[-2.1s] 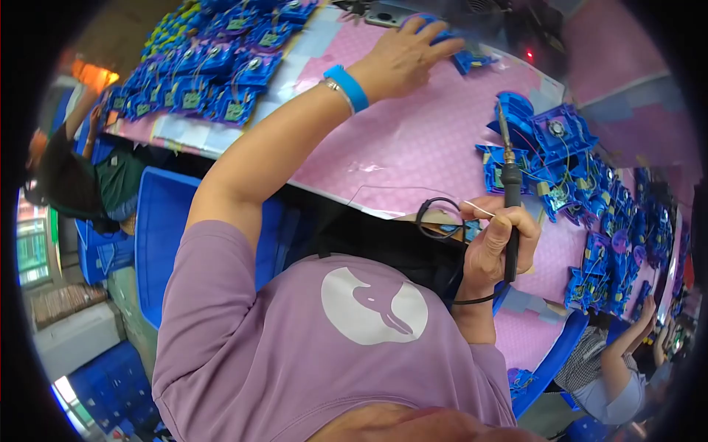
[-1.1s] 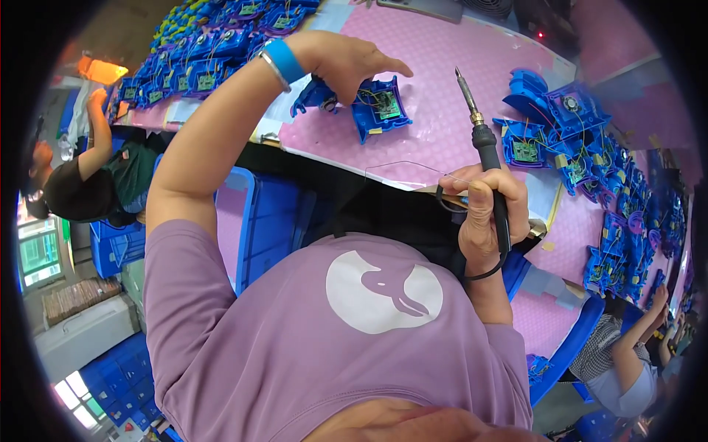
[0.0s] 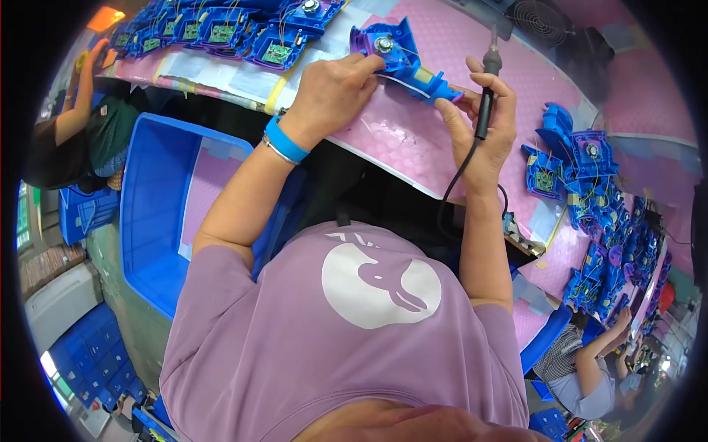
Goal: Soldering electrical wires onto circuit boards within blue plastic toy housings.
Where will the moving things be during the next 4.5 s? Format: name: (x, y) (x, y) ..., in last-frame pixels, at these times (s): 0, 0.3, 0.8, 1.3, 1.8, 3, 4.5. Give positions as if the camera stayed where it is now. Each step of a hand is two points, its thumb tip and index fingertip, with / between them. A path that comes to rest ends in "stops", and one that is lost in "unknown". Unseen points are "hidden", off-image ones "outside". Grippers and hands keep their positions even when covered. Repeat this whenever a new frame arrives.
black soldering iron: (488, 88) (520, 97) (497, 153) (499, 149) (460, 146) (441, 151) (430, 144)
blue wired toy housing: (403, 64) (428, 101) (432, 120) (440, 119) (414, 129) stops
thin silver solder wire: (396, 81) (406, 98) (416, 136) (421, 133) hidden (388, 107) (377, 104)
left hand: (374, 79)/(381, 65) (381, 70)/(390, 64) (403, 121)/(411, 110) (404, 107)/(412, 101) (366, 109)/(381, 107) (375, 120)/(370, 114) (370, 112)/(367, 107)
right hand: (439, 101)/(473, 76) (475, 120)/(513, 92) (447, 181)/(475, 166) (455, 171)/(473, 160) (405, 194)/(441, 157) (447, 186)/(442, 170) (439, 173)/(432, 162)

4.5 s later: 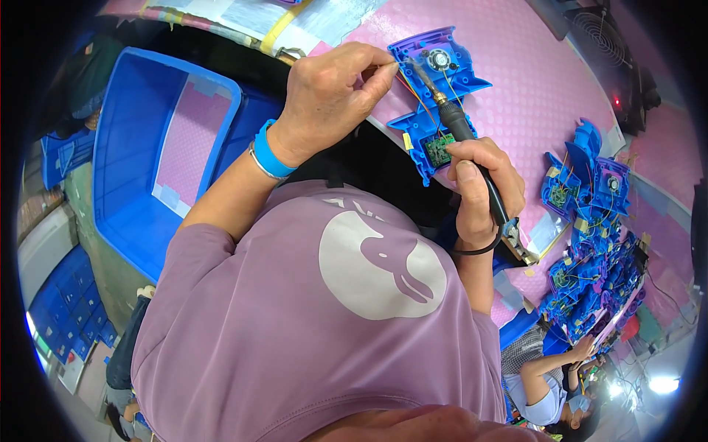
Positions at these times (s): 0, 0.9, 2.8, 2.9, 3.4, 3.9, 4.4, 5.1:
black soldering iron: (458, 127) (467, 130) (484, 144) stops
thin silver solder wire: (403, 63) (397, 100) (395, 126) (395, 125) (398, 117) (410, 119) (418, 116) (416, 115)
left hand: (392, 71)/(390, 64) (393, 78)/(398, 73) (392, 99)/(415, 95) (393, 99)/(415, 95) (401, 102)/(411, 90) (403, 98)/(421, 87) (413, 98)/(428, 84) (412, 98)/(426, 84)
right hand: (459, 163)/(454, 148) (472, 171)/(465, 145) (482, 187)/(478, 167) stops

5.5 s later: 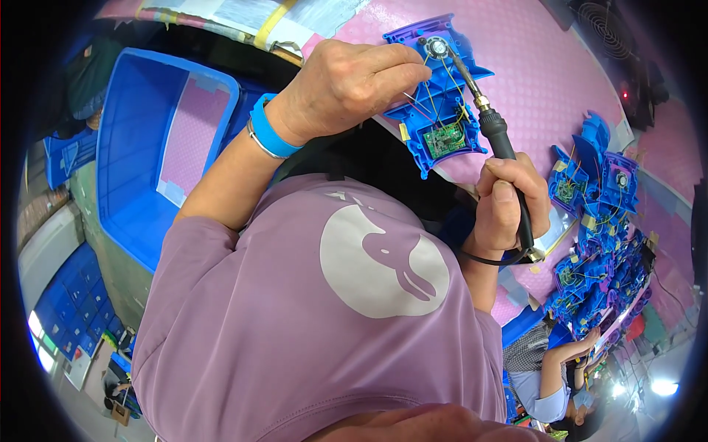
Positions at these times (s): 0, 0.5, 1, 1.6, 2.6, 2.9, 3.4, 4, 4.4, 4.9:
black soldering iron: (498, 137) (498, 136) (519, 144) (556, 175) (574, 217) (595, 250) (586, 208) (543, 128) (537, 127) (518, 115)
blue wired toy housing: (439, 94) (439, 94) (439, 93) outside hidden hidden hidden hidden hidden hidden
blue wired toy housing: (579, 165) (579, 165) (579, 165) (579, 165) (579, 165) (579, 165) (566, 153) (504, 102) (474, 87) (460, 71)
thin silver solder wire: (415, 104) (415, 102) (393, 137) hidden hidden hidden (492, 108) (481, 85) (450, 90) (428, 60)
right hand: (494, 183)/(492, 161) (495, 182)/(491, 161) (516, 191)/(515, 161) (550, 208)/(549, 187) (555, 245)/(562, 227) (575, 265)/(585, 253) (540, 192)/(582, 206) (472, 149)/(534, 121) (452, 152)/(515, 121) (448, 128)/(488, 121)

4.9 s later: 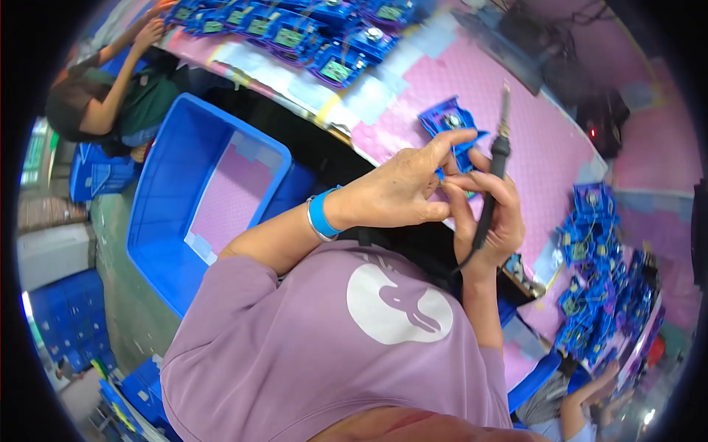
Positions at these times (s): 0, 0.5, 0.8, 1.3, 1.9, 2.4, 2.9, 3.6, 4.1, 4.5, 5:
black soldering iron: (497, 166) (498, 180) (486, 182) (500, 176) (513, 181) (491, 178) (479, 171) (483, 171) (470, 168) stops
blue wired toy housing: (451, 135) (451, 135) (451, 135) (462, 150) (462, 156) (454, 153) stops
thin silver solder wire: (436, 139) (420, 120) (433, 126) (452, 117) (455, 127) (434, 115) (432, 119) (434, 119) (424, 122) (425, 124) (418, 120)
left hand: (449, 205)/(468, 147) (402, 126)/(399, 123) (417, 132)/(414, 127) (449, 123)/(454, 111) (448, 125)/(451, 113) (423, 118)/(419, 114) (415, 121)/(417, 114) (420, 122)/(417, 117) (413, 124)/(409, 118) (415, 127)/(410, 121) (409, 127)/(418, 114)
right hand: (452, 185)/(477, 173) (494, 207)/(496, 188) (486, 207)/(481, 187) (497, 201)/(495, 184) (508, 206)/(509, 187) (491, 206)/(490, 185) (480, 195)/(477, 177) (483, 197)/(480, 180) (472, 189)/(468, 172) stops

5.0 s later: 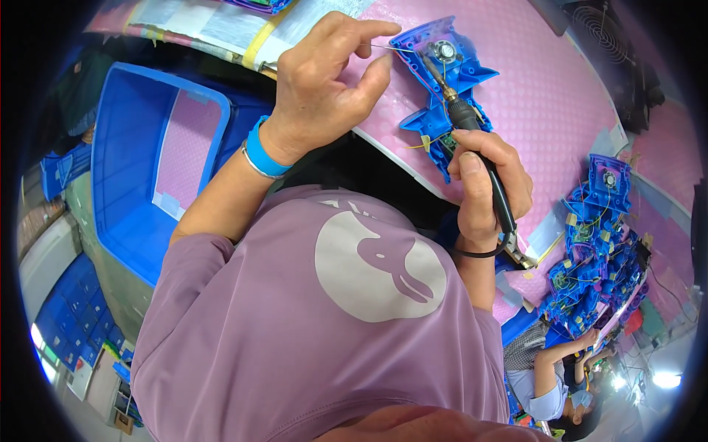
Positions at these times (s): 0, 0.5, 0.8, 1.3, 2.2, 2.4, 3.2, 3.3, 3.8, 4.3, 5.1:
black soldering iron: (467, 124) (472, 126) (466, 123) (473, 125) (497, 138) (501, 143) (500, 137) (499, 135) (483, 123) (481, 119) (500, 123)
thin silver solder wire: (393, 49) (396, 75) (398, 91) (400, 92) hidden hidden hidden hidden hidden hidden hidden
left hand: (378, 58)/(391, 41) (384, 83)/(409, 71) (389, 82)/(407, 68) (388, 82)/(407, 67) (382, 132)/(411, 128) (389, 141)/(414, 129) (402, 73)/(422, 65) (403, 81)/(424, 73) (402, 74)/(422, 64) (406, 67)/(417, 60) (396, 67)/(419, 59)
right hand: (465, 155)/(462, 130) (471, 158)/(467, 137) (465, 154)/(461, 135) (470, 161)/(467, 142) (493, 176)/(492, 151) (498, 182)/(497, 152) (499, 178)/(498, 147) (497, 174)/(494, 148) (485, 158)/(477, 136) (482, 151)/(475, 130) (497, 167)/(499, 133)

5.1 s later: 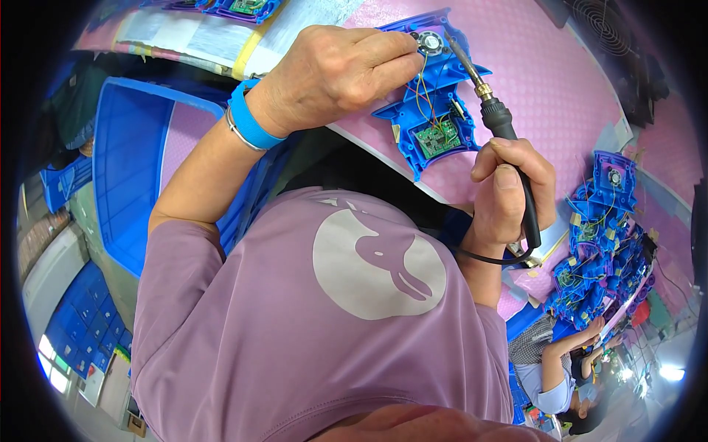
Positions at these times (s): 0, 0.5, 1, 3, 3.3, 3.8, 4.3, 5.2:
black soldering iron: (500, 127) (501, 129) (505, 133) (554, 208) (553, 205) (561, 202) (591, 244) (598, 268)
blue wired toy housing: (430, 94) (430, 94) (430, 94) outside outside outside stops
left hand: (391, 69)/(414, 61) (392, 68)/(418, 59) (398, 68)/(420, 58) outside outside (450, 196)/(459, 208) (557, 197)/(588, 208) (582, 189)/(601, 192)
right hand: (497, 174)/(499, 137) (499, 177)/(501, 140) (503, 178)/(501, 147) (543, 230)/(550, 212) (543, 230)/(549, 209) (545, 220)/(552, 209) (565, 236)/(591, 242) (576, 244)/(600, 263)

